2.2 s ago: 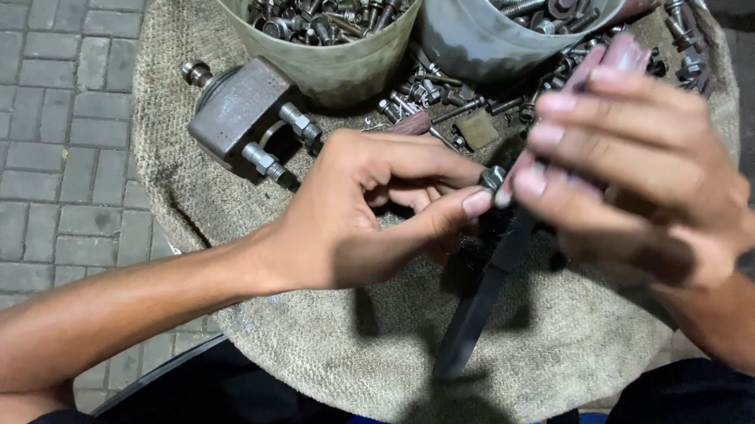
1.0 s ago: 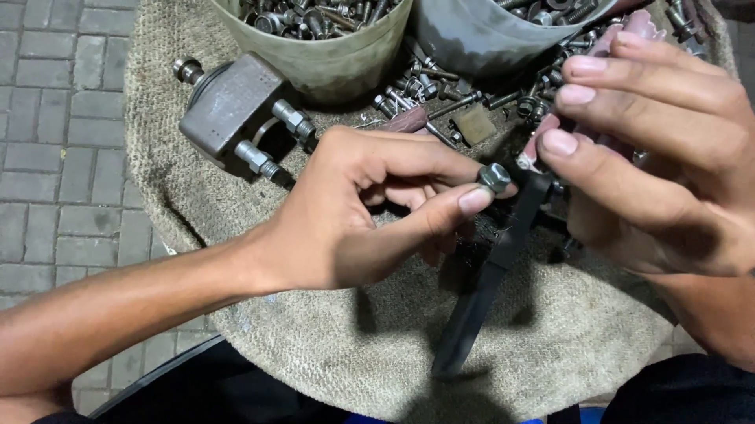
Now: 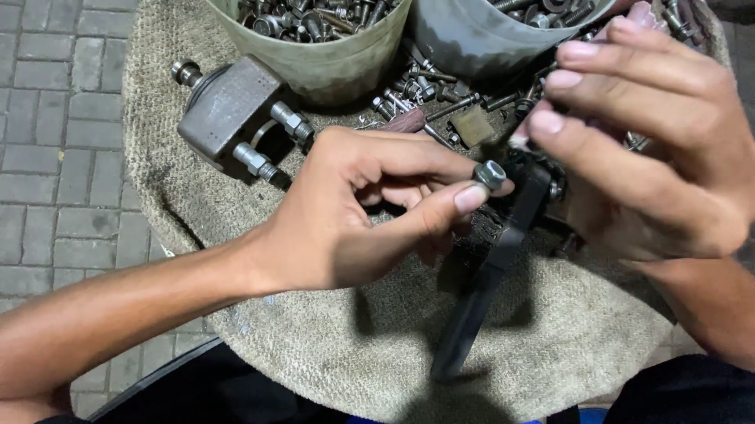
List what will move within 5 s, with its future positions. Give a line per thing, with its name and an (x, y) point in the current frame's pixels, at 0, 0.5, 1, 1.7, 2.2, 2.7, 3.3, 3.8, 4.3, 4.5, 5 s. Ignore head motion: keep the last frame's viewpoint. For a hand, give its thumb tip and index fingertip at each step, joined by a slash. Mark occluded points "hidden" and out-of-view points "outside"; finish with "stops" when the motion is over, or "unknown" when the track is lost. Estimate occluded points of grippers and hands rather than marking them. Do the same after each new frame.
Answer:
hex flange bolt: (490, 175) (493, 180) (491, 187) (492, 220) (485, 191) (478, 190) (476, 184) (538, 58) hidden hidden hidden
curled pink sandpaper sheet: (580, 80) (563, 109) (532, 122) (492, 139) (492, 139) (492, 139) (492, 139) (492, 139) (491, 142) (525, 155) (537, 183)
black-handled wire brush: (493, 266) (493, 266) (493, 266) (493, 266) (493, 266) (493, 266) (493, 266) (493, 266) (493, 266) (493, 266) (456, 268)
left hand: (477, 198)/(496, 185) (481, 202)/(500, 170) (476, 203)/(501, 173) (471, 224)/(494, 208) (478, 196)/(496, 181) (472, 191)/(482, 173) (460, 192)/(462, 161) (475, 195)/(468, 165) (439, 187)/(445, 198) (420, 161)/(423, 153) (420, 235)/(422, 209)
right hand: (562, 123)/(540, 124) (587, 96)/(575, 99) (517, 190)/(496, 144) (495, 240)/(508, 200) (543, 152)/(537, 181) (506, 121)/(506, 106) (469, 216)/(499, 140) (548, 81)/outside (593, 102)/(567, 94) (576, 219)/(577, 229) (509, 194)/(452, 177)

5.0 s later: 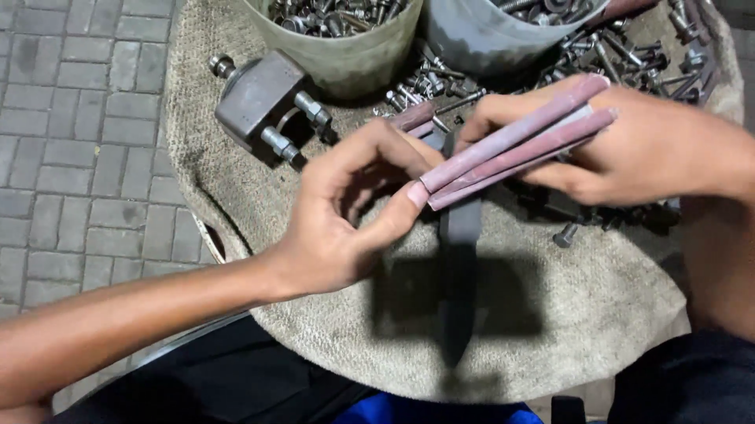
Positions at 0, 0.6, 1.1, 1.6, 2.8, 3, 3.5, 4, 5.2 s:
curled pink sandpaper sheet: (519, 141) (517, 156) (514, 146) (523, 162) (459, 198) (495, 168) (530, 195) (504, 188) (490, 176)
black-handled wire brush: (460, 241) (466, 241) (454, 238) (435, 242) (445, 253) stops
hex flange bolt: hidden hidden hidden hidden (557, 183) (571, 183) (627, 198) (594, 194) (542, 148)
left hand: (424, 195)/(428, 177) (424, 180)/(430, 180) (421, 174)/(424, 171) (428, 175)/(432, 170) (409, 232)/(484, 124) (467, 187)/(444, 174) (499, 192)/(472, 130) (467, 175)/(486, 160) (418, 222)/(504, 200)
right hand: (511, 176)/(459, 160) (570, 177)/(454, 161) (506, 196)/(505, 159) (524, 172)/(473, 175) (494, 228)/(492, 196) (507, 210)/(500, 177) (562, 216)/(536, 207) (528, 208)/(510, 224) (532, 176)/(544, 107)

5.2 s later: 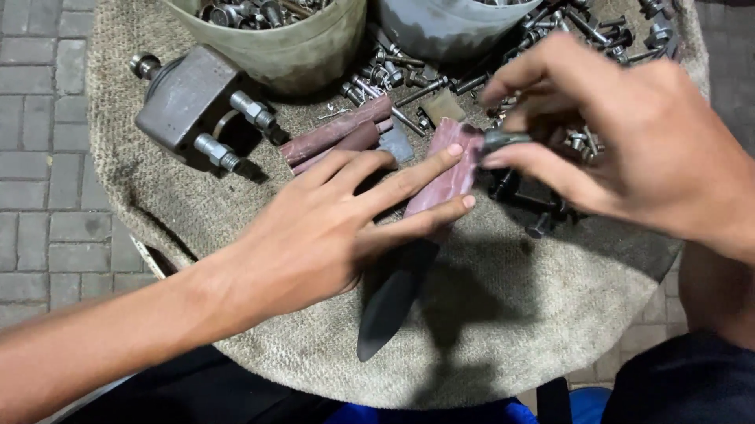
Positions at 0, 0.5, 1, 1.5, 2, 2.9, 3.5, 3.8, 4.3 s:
curled pink sandpaper sheet: (447, 174) (437, 166) (434, 175) (440, 176) (438, 180) stops
hex flange bolt: (501, 140) (452, 179) (451, 181) (452, 195) (458, 165) (454, 170) (442, 203) (445, 172) (441, 212)
left hand: (379, 225)/(465, 198) (379, 229)/(459, 195) (370, 222)/(468, 206) (361, 228)/(460, 206) (354, 218)/(470, 200) (360, 223)/(474, 220) (374, 228)/(464, 223) (363, 218)/(462, 224) (359, 233)/(467, 225)
right hand: (494, 171)/(501, 94) (445, 193)/(443, 164) (438, 200)/(446, 174) (444, 221)/(447, 191) (448, 179)/(458, 153) (446, 179)/(455, 156) (434, 221)/(437, 197) (437, 193)/(443, 165) (441, 225)/(423, 208)

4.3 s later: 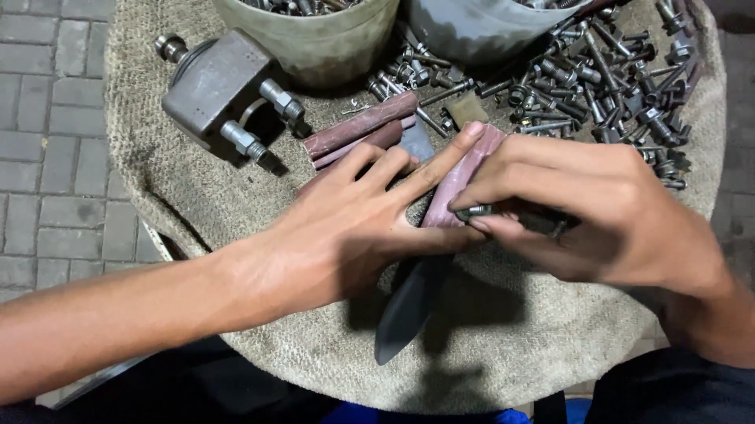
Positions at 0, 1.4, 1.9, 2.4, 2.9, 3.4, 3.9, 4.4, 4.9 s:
hex flange bolt: (474, 212) (474, 196) (475, 181) (479, 171) (484, 160) (492, 153) (484, 164) (478, 184) (481, 182)
left hand: (376, 231)/(492, 228) (386, 229)/(494, 230) (376, 229)/(491, 234) (389, 223)/(496, 234) (391, 218)/(498, 237) (391, 225)/(497, 234) (380, 226)/(490, 233) (387, 224)/(498, 233) (398, 226)/(503, 232)
right hand: (473, 225)/(455, 207) (466, 211)/(469, 193) (470, 191)/(474, 176) (476, 175)/(479, 159) (478, 159)/(478, 146) (490, 162)/(493, 148) (487, 171)/(491, 163) (475, 194)/(476, 182) (470, 193)/(477, 174)

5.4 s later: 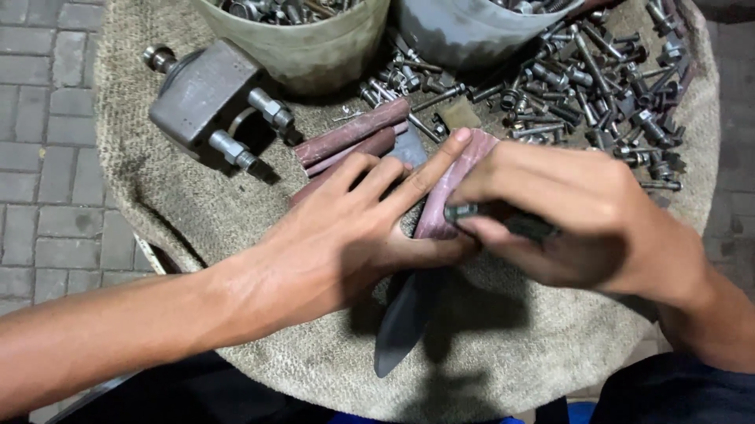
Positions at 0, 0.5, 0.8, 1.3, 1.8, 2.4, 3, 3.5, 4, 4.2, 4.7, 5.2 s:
hex flange bolt: (462, 212) (466, 224) (465, 214) (482, 175) (478, 203) (482, 186) (495, 153) (493, 162) (495, 158) (486, 178) (489, 162) (473, 216)
left hand: (382, 230)/(481, 240) (382, 236)/(490, 238) (384, 234)/(470, 241) (379, 237)/(470, 242) (376, 238)/(468, 244) (378, 238)/(480, 240) (389, 239)/(489, 240) (399, 250)/(487, 244) (384, 232)/(486, 238) (384, 236)/(489, 238) (374, 232)/(485, 237) (375, 235)/(473, 242)
right hand: (465, 225)/(453, 205) (467, 235)/(454, 224) (455, 231)/(469, 204) (471, 194)/(482, 165) (473, 220)/(479, 201) (485, 195)/(493, 194) (487, 161)/(498, 151) (487, 171)/(498, 163) (493, 163)/(514, 159) (484, 185)/(503, 180) (477, 168)/(509, 155) (470, 237)/(483, 211)

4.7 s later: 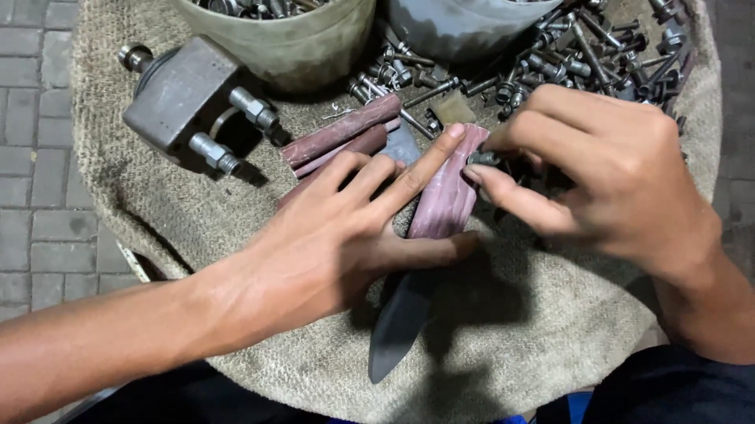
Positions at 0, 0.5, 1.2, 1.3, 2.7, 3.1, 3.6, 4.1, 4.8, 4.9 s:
hex flange bolt: (484, 159) (467, 216) (470, 207) (470, 209) (488, 154) (469, 211) (475, 197) (471, 205) (482, 151) (485, 142)
left hand: (366, 234)/(481, 238) (367, 237)/(469, 243) (368, 239)/(479, 243) (358, 237)/(474, 243) (369, 238)/(472, 246) (394, 252)/(480, 241) (405, 255)/(483, 240) (401, 253)/(488, 238) (406, 263)/(486, 239) (409, 262)/(487, 239)
right hand: (472, 166)/(504, 151) (465, 238)/(479, 210) (464, 204)/(482, 194) (461, 223)/(473, 208) (477, 163)/(502, 148) (462, 224)/(473, 210) (467, 217)/(471, 192) (468, 222)/(471, 203) (480, 163)/(489, 148) (490, 148)/(492, 138)

